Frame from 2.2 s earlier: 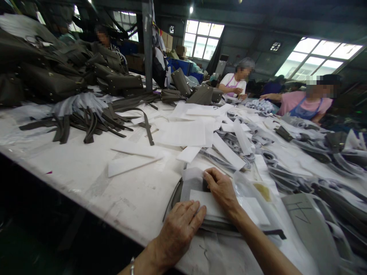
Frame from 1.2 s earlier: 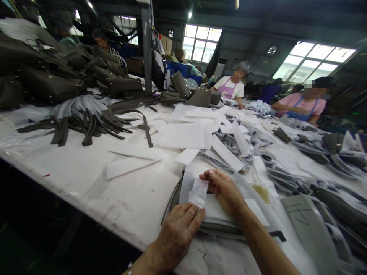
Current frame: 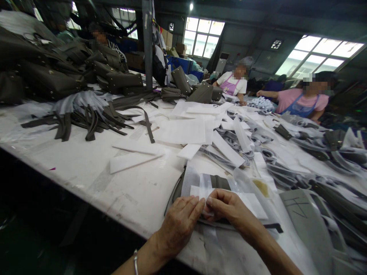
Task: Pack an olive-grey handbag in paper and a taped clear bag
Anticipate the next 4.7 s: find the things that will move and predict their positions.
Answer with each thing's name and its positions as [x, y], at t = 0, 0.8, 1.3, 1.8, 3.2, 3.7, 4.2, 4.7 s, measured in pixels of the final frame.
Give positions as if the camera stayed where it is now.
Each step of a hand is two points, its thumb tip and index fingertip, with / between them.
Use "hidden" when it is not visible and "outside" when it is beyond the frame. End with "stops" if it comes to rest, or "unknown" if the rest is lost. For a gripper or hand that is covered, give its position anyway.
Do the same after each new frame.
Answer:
translucent white paper strip: [205, 200] [210, 216] [209, 218] [209, 217] [208, 216] [208, 216] [206, 221] [207, 232]
right hand: [206, 198]/[209, 207] outside/[206, 250] [186, 263]/[178, 260] [206, 264]/[203, 265] [217, 216]/[210, 209] [222, 246]/[210, 236] [219, 239]/[210, 238] [216, 263]/[203, 256]

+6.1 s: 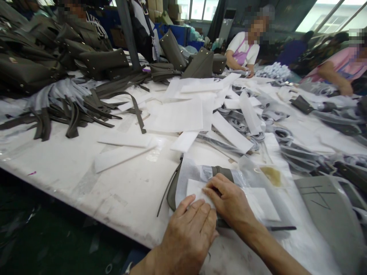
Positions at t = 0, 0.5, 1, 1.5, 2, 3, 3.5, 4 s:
right hand: [207, 189]/[210, 194] [272, 192]/[271, 188] outside outside outside outside outside outside

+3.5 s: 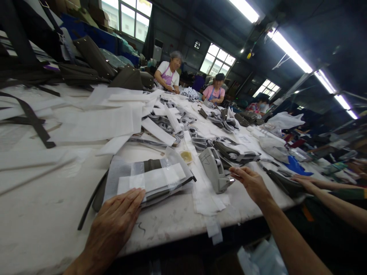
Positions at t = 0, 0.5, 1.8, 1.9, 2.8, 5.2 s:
translucent white paper strip: [138, 183] [137, 182] [135, 186] [134, 185] [136, 194] [134, 193]
small piece of clear tape: [231, 173] [231, 173] hidden hidden [148, 203] hidden
left hand: [138, 205]/[146, 192] [138, 205]/[145, 192] [140, 206]/[146, 193] [139, 206]/[145, 193] [135, 199]/[139, 191] [133, 196]/[134, 192]
right hand: [236, 168]/[235, 171] [232, 172]/[232, 174] [148, 199]/[142, 178] [144, 200]/[137, 180] [161, 188]/[154, 175] [144, 204]/[147, 194]

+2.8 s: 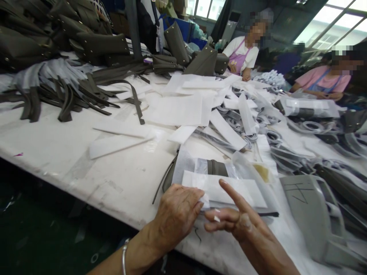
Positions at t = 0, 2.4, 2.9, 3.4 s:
left hand: [201, 203]/[206, 196] [199, 198]/[201, 194] [197, 195]/[202, 195] [196, 194]/[200, 194]
right hand: [242, 215]/[222, 184] [217, 223]/[206, 196] [233, 234]/[207, 205] unknown

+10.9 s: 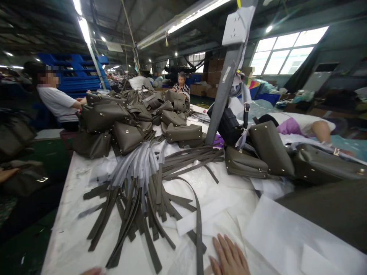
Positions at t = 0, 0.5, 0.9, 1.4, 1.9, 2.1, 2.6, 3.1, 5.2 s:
small roll of clear tape: hidden [194, 161] [196, 163] [197, 192] [199, 190] [188, 190] [179, 269] hidden outside
clear plastic tape wrapper: hidden hidden [198, 166] [198, 199] [203, 197] [192, 194] outside hidden [196, 173]

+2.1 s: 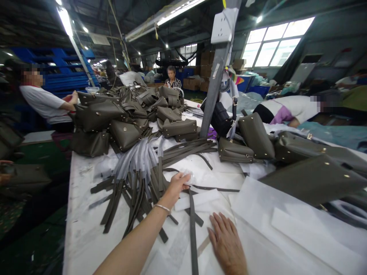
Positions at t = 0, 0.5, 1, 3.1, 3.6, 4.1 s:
small roll of clear tape: [186, 176] [182, 226] outside [216, 246] outside hidden
clear plastic tape wrapper: [190, 180] [214, 237] outside [192, 162] [204, 164] [204, 164]
left hand: [190, 176]/[189, 177] [182, 210]/[191, 214] outside [192, 164]/[189, 161] outside unknown
right hand: [210, 231]/[210, 218] [233, 244]/[220, 227] outside [210, 241]/[208, 236] outside unknown

